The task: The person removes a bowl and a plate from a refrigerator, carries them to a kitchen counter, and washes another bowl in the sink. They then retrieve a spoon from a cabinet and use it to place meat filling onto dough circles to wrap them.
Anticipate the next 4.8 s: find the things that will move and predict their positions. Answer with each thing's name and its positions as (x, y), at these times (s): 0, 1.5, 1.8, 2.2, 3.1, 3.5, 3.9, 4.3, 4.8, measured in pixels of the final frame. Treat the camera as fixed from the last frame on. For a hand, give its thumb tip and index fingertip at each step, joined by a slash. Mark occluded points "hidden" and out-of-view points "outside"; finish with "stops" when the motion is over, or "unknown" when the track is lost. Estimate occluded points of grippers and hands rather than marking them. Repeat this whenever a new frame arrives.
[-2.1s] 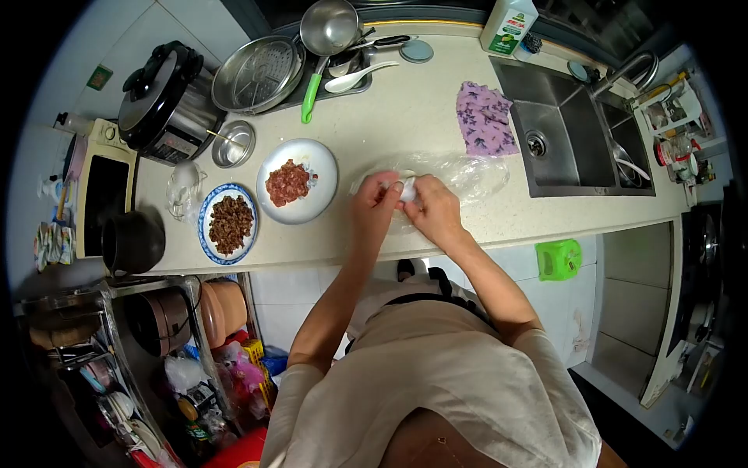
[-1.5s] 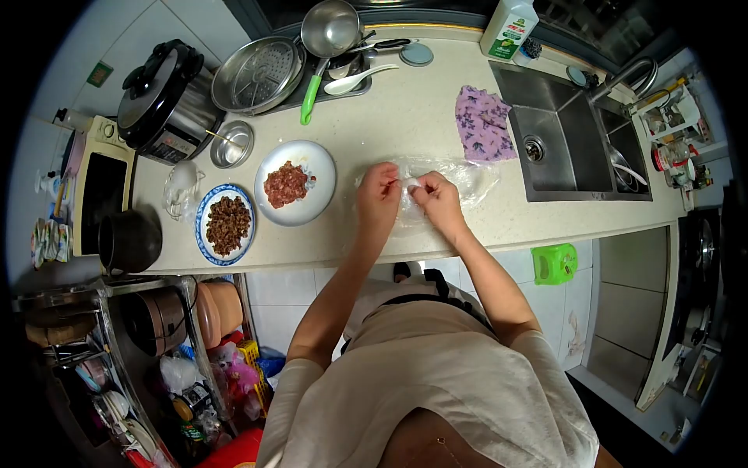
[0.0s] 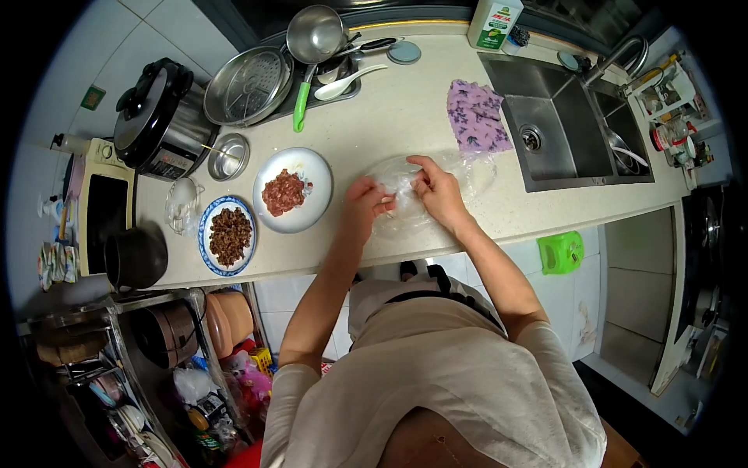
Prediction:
clear plastic bag of dough wrappers: (409, 193) (434, 189) (429, 193) (426, 193) (416, 198) (413, 201) (398, 185) (373, 211) (373, 209)
left hand: (382, 187)/(379, 182) (389, 203)/(389, 194) (383, 196)/(380, 194) (454, 214)/(462, 207) (404, 221)/(401, 173) (401, 231)/(385, 177) (360, 175)/(352, 150) (333, 229)/(337, 216) (293, 284)/(297, 284)
right hand: (416, 183)/(412, 161) (487, 165)/(481, 164) (497, 165)/(491, 160) (484, 181)/(478, 171) (457, 188)/(448, 163) (456, 211)/(443, 182) (425, 161)/(409, 134) (401, 184)/(386, 162) (388, 265)/(386, 252)

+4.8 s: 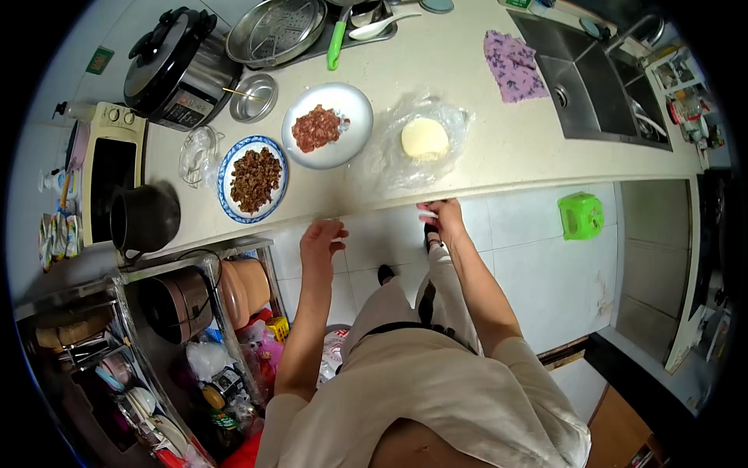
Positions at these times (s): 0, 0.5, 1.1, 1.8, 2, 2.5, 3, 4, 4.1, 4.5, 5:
blue-and-white patterned plate: hidden hidden hidden hidden hidden hidden hidden (388, 198) (390, 194) (393, 209) (442, 235)
grey metal cabinet door: (450, 201) (480, 222) (522, 243) stops
grey metal cabinet door: (339, 222) (371, 222) (376, 247) (320, 274) stops
left hand: (332, 223)/(336, 224) (410, 234)/(416, 225) (418, 287)/(417, 270) (349, 173)/(340, 158) (359, 141)/(352, 125) (333, 154)/(324, 143) (360, 198)/(354, 191) (337, 150)/(327, 139) (335, 153)/(326, 143) (364, 205)/(363, 199) (403, 278)/(407, 272)
right hand: (431, 207)/(428, 194) (468, 259)/(468, 271) (460, 272)/(464, 262) (387, 249)/(386, 242) (388, 239)/(388, 232) (387, 255)/(386, 248) (393, 220)/(402, 204) (410, 209)/(415, 197) (410, 201)/(418, 187) (414, 202)/(421, 192) (441, 250)/(437, 243)

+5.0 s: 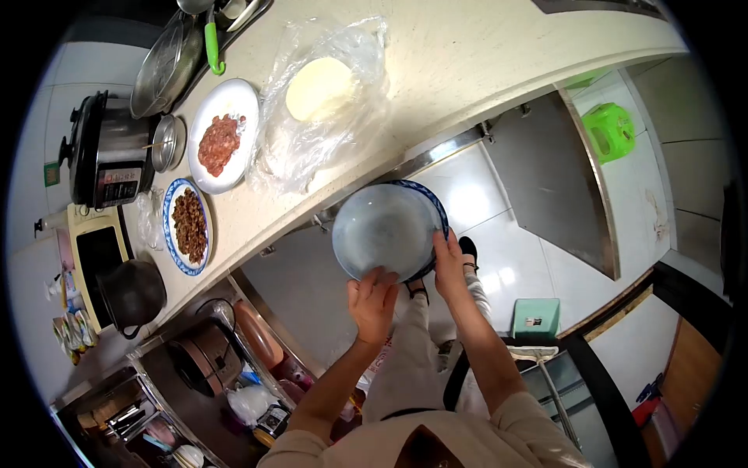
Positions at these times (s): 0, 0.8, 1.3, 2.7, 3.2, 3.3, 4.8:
blue-and-white patterned plate: (435, 208) (585, 160) (525, 136) (429, 85) (394, 36) (398, 28) outside
pale blue plate: (385, 233) (512, 191) (485, 71) (467, 39) (470, 38) (473, 35) outside
grey metal cabinet door: (555, 181) (555, 181) (555, 181) (444, 162) hidden hidden hidden
grey metal cabinet door: (310, 298) (310, 298) (310, 298) (341, 224) hidden hidden hidden
left hand: (393, 285)/(394, 277) (473, 243)/(448, 191) (452, 104)/(426, 83) (328, 252)/(319, 246) (445, 59)/(442, 76) (452, 60)/(447, 69) outside
right hand: (437, 232)/(430, 222) (592, 194)/(576, 167) (543, 82)/(542, 81) (487, 170)/(492, 182) (520, 36)/(527, 53) (525, 39)/(527, 51) unknown

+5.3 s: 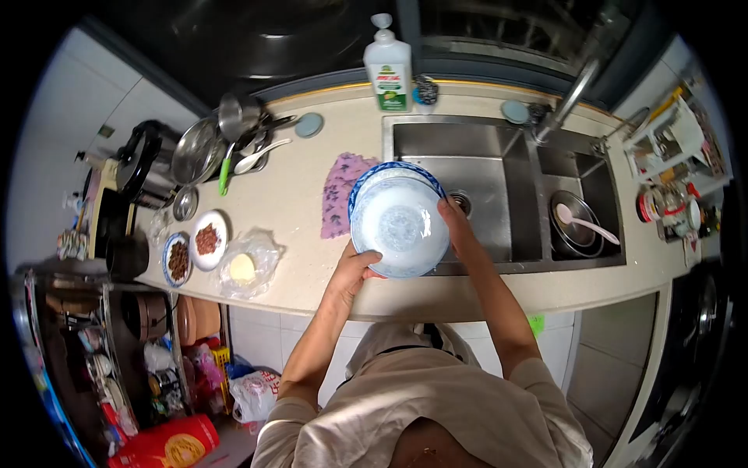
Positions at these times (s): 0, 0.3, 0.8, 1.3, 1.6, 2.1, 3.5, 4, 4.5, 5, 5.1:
blue-and-white patterned plate: (397, 173) (376, 153) (410, 145) (338, 211) (314, 229) (308, 217) stops
pale blue plate: (400, 226) (375, 216) (300, 190) (253, 193) stops
left hand: (380, 256)/(377, 231) (352, 248)/(350, 219) (256, 214)/(252, 187) (242, 218)/(235, 200) (240, 216)/(233, 208) (245, 220)/(244, 207) (501, 172)/(498, 167) (502, 206)/(505, 198) (503, 200)/(499, 188) (501, 210)/(501, 195) (503, 207)/(501, 195)
right hand: (437, 200)/(428, 199) (428, 182)/(416, 182) (465, 165)/(456, 136) (365, 202)/(366, 202) (338, 220)/(337, 221) (330, 212)/(346, 211) (522, 163)/(517, 163) (496, 187)/(492, 189) (499, 183)/(497, 187) (504, 182)/(491, 187) (499, 179)/(490, 188)

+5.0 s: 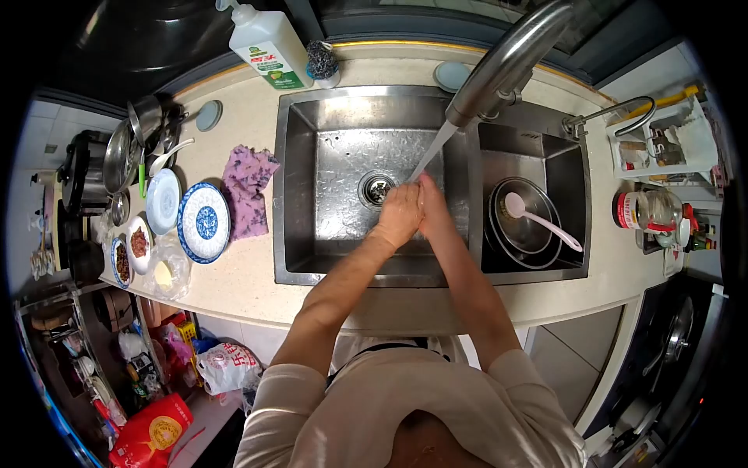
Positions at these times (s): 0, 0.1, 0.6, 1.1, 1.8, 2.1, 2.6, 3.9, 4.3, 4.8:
grey metal cabinet door: hidden hidden hidden hidden hidden hidden hidden (186, 284) (191, 301) (189, 310)
steel faucet with lever handle: (496, 103) (496, 103) (496, 103) (515, 81) (486, 103) stops
left hand: (417, 208)/(418, 189) (418, 205)/(417, 190) (406, 177)/(411, 174) (415, 219)/(403, 205) (299, 222)/(289, 204) (216, 317)/(214, 310) (178, 298)/(188, 290) (199, 295)/(199, 289) (204, 338)/(203, 331) (178, 267)/(173, 262)
right hand: (424, 171)/(408, 177) (413, 170)/(404, 179) (419, 194)/(416, 184) (532, 65)/(520, 64) (414, 210)/(419, 189) (288, 318)/(287, 307) (228, 310)/(232, 298) (245, 352)/(247, 359) (239, 351)/(243, 356) (239, 350)/(245, 349)

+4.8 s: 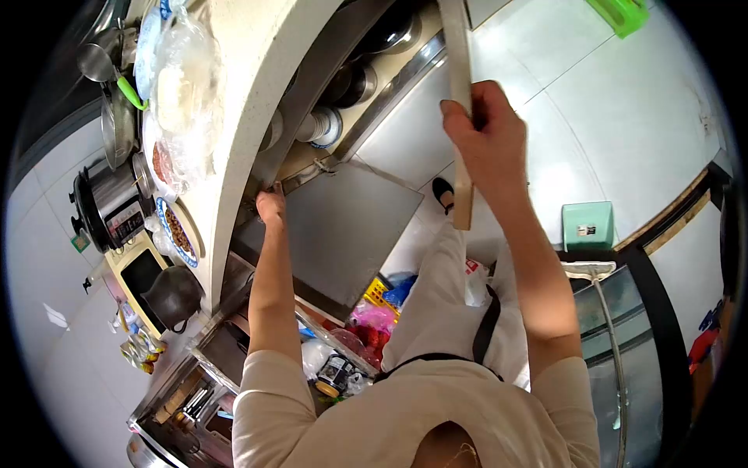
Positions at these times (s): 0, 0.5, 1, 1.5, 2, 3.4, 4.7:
grey metal cabinet door: (459, 99) (410, 126) (379, 118) (381, 78) (379, 79) outside hidden
left hand: (278, 184)/(270, 188) (262, 136)/(272, 132) (240, 162)/(232, 166) (230, 176)/(229, 177) (239, 182)/(243, 178) (331, 280)/(341, 278) unknown
right hand: (449, 106)/(463, 107) (416, 105)/(425, 105) (410, 101)/(419, 105) stops

